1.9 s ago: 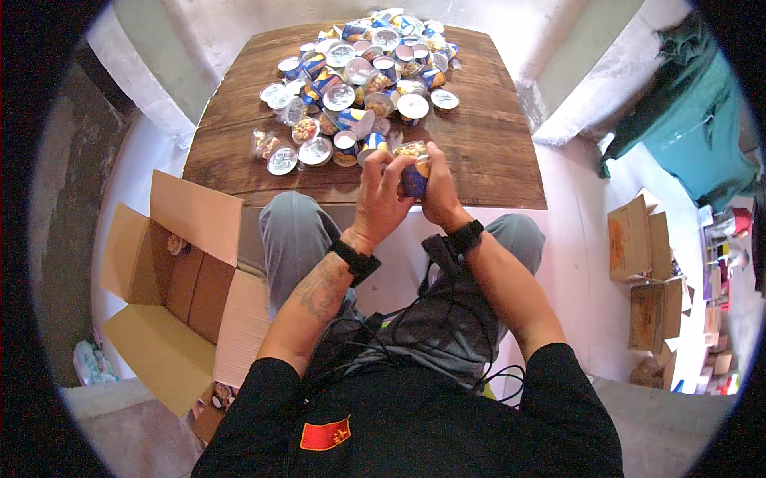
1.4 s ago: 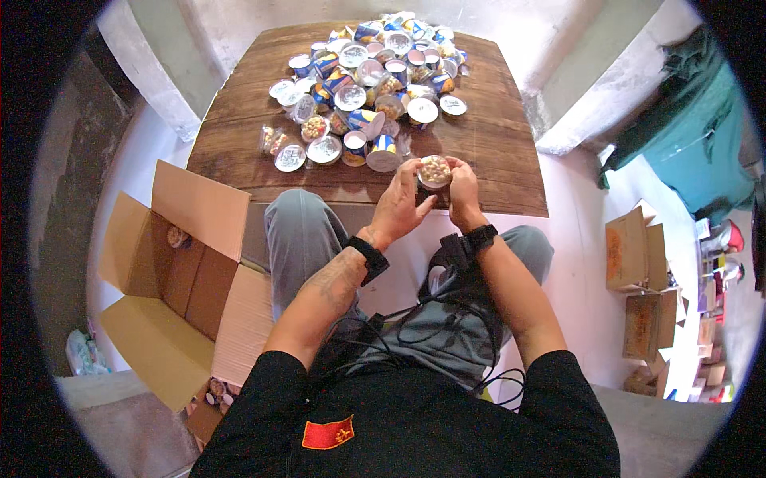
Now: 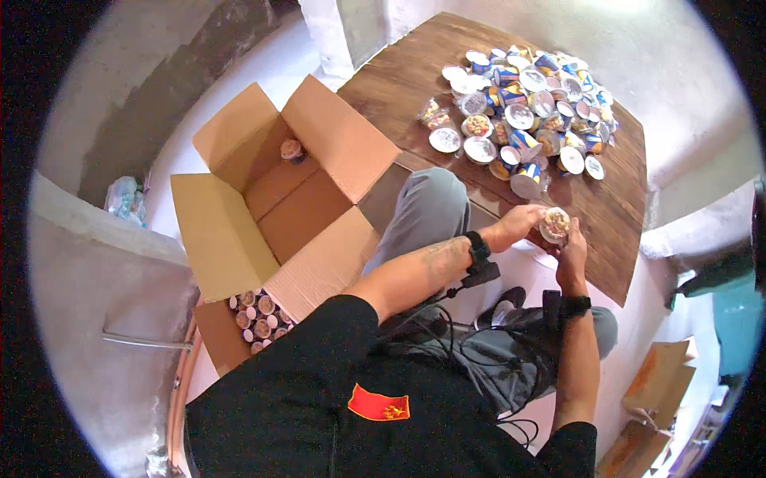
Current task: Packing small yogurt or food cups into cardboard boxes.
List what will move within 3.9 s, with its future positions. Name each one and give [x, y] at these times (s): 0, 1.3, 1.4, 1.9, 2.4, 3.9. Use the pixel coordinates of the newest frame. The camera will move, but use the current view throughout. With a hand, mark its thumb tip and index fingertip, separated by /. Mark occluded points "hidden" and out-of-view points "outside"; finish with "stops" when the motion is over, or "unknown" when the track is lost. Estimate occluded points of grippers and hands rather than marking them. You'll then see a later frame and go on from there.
blue yogurt cup with clear topping lid: [554, 225] [484, 166] [462, 154] [310, 153] [287, 180] hidden
left hand: [545, 210]/[556, 214] [496, 170]/[490, 141] [478, 160]/[470, 129] [323, 145]/[324, 144] [284, 179]/[293, 177] [290, 136]/[294, 134]
right hand: [575, 217]/[555, 219] [501, 181]/[503, 156] [485, 168]/[486, 144] [337, 150]/[334, 156] [311, 163]/[315, 162] [372, 128]/[364, 150]

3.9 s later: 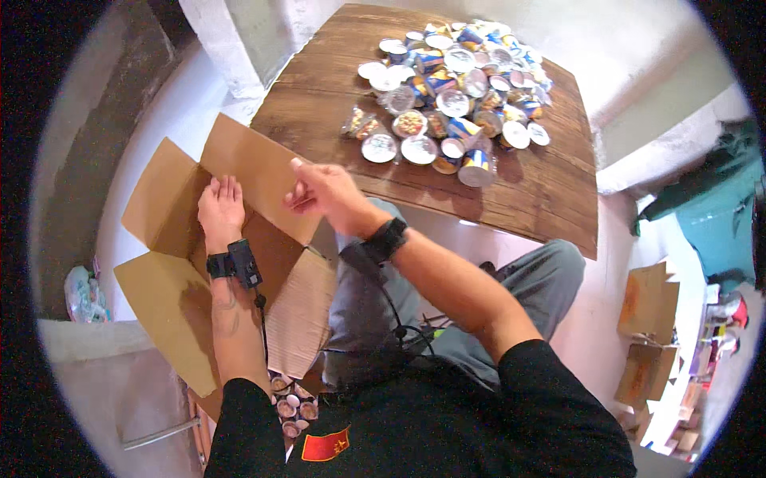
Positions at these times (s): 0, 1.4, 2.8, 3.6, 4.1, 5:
blue yogurt cup with foil seal: [476, 166] [467, 178] [455, 176] [459, 177] [459, 176] [472, 182]
clear dome lid of cereal topping: [488, 123] [488, 123] [488, 123] [481, 123] [495, 139] [479, 173]
small clear wrapped spoon: hidden [489, 169] [469, 181] hidden hidden hidden
left hand: [212, 189]/[215, 185] [456, 182]/[450, 170] [459, 175]/[458, 164] [458, 180]/[454, 166] [456, 177]/[455, 164] [458, 167]/[467, 168]
right hand: [297, 164]/[294, 190] [494, 169]/[502, 165] [470, 178]/[465, 166] [482, 139]/[485, 134] [508, 148]/[503, 143] [495, 180]/[487, 174]

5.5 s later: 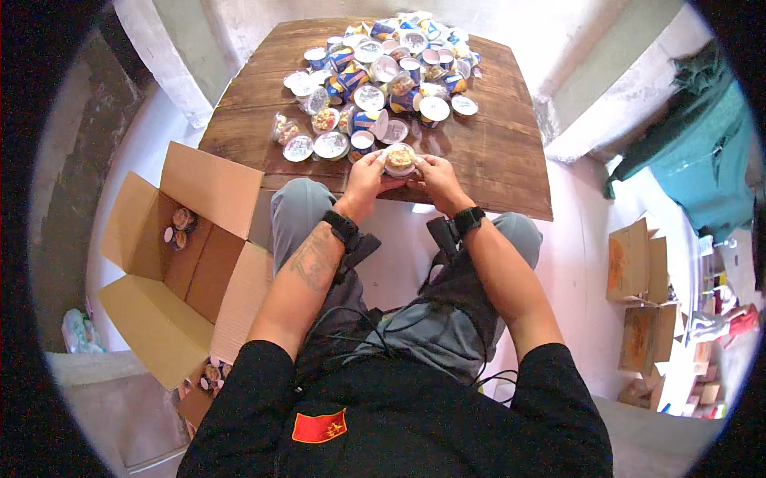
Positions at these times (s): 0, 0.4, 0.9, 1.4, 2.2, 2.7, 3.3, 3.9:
blue yogurt cup with foil seal: [399, 166] [406, 166] [415, 164] [417, 162] [402, 183] [398, 173] [390, 167] [388, 168]
clear dome lid of cereal topping: [400, 158] [408, 158] [417, 151] [417, 149] [495, 193] stops
left hand: [385, 153]/[397, 151] [391, 155]/[403, 152] [395, 157]/[407, 162] [398, 159]/[407, 161] [389, 153]/[413, 161] [388, 148]/[402, 154] [385, 151]/[399, 157] [388, 164]/[394, 156]
right hand: [414, 159]/[407, 161] [425, 156]/[411, 158] [435, 147]/[414, 152] [439, 144]/[412, 152] [427, 151]/[409, 152] [469, 187]/[452, 191] [503, 188]/[485, 189] [532, 194]/[512, 191]

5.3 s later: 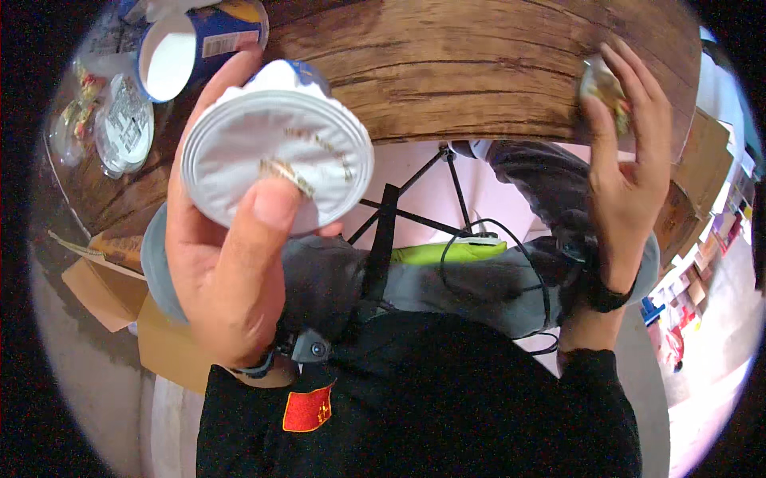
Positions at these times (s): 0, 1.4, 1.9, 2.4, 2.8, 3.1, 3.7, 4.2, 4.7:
blue yogurt cup with foil seal: [278, 155] [328, 46] [325, 36] [343, 19] [360, 26] [363, 34] [357, 65] [399, 56] [451, 122]
clear dome lid of cereal topping: [606, 96] [612, 108] [612, 108] [579, 64] [343, 159] [341, 275] [328, 181] [392, 181] [614, 428]
left hand: [275, 166]/[246, 72] [291, 55]/[333, 15] [311, 41]/[337, 3] [321, 27]/outside [331, 21]/outside [282, 21]/outside [283, 17]/outside [289, 45]/[394, 2] [443, 178]/outside
right hand: [602, 100]/[613, 55] outside outside [540, 19]/outside [407, 15]/outside [373, 81]/outside [354, 99]/outside outside outside

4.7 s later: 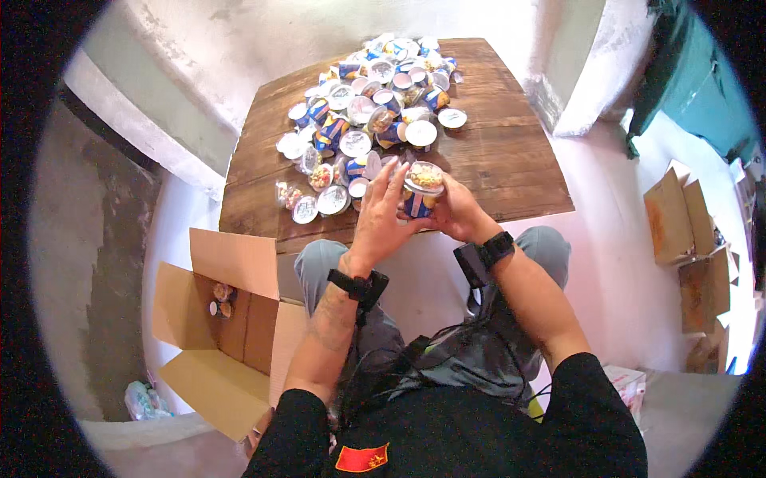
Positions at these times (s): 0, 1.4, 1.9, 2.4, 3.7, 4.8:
blue yogurt cup with foil seal: [420, 198] [431, 184] [433, 183] [432, 187] [431, 190] [429, 193]
clear dome lid of cereal topping: [424, 177] [425, 160] [428, 157] [430, 162] [428, 165] [426, 168]
left hand: [424, 217]/[406, 164] [436, 210]/[409, 169] [440, 206]/[412, 164] [441, 214]/[415, 172] stops
right hand: [437, 166]/[408, 173] [448, 152]/[416, 165] [452, 151]/[418, 160] [452, 154]/[421, 165] [451, 160]/[423, 165] [446, 159]/[426, 163]

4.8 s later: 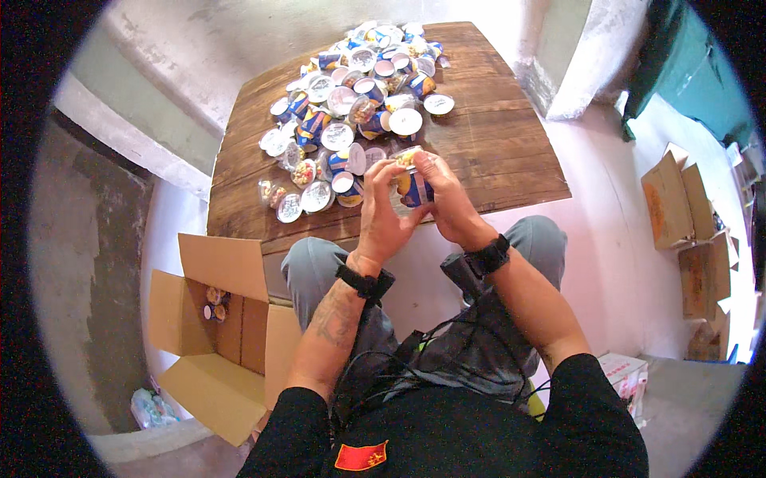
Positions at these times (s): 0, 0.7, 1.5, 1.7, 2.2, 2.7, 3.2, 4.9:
blue yogurt cup with foil seal: [414, 185] [417, 179] [419, 188] [417, 188] [418, 184] [415, 185] [416, 184] [252, 252]
clear dome lid of cereal topping: [407, 160] [409, 156] [412, 162] [409, 163] [411, 158] [408, 157] [409, 156] [239, 239]
left hand: [428, 202]/[400, 164] [413, 191]/[391, 166] [434, 213]/[400, 165] [423, 208]/[400, 165] [416, 198]/[395, 164] [417, 195]/[397, 163] [412, 198]/[401, 164] [243, 251]/[243, 235]
right hand: [430, 149]/[411, 154] [432, 151]/[410, 154] [431, 153]/[406, 168] [429, 155]/[403, 168] [432, 150]/[406, 159] [428, 150]/[404, 157] [429, 152]/[404, 156] [250, 253]/[247, 217]

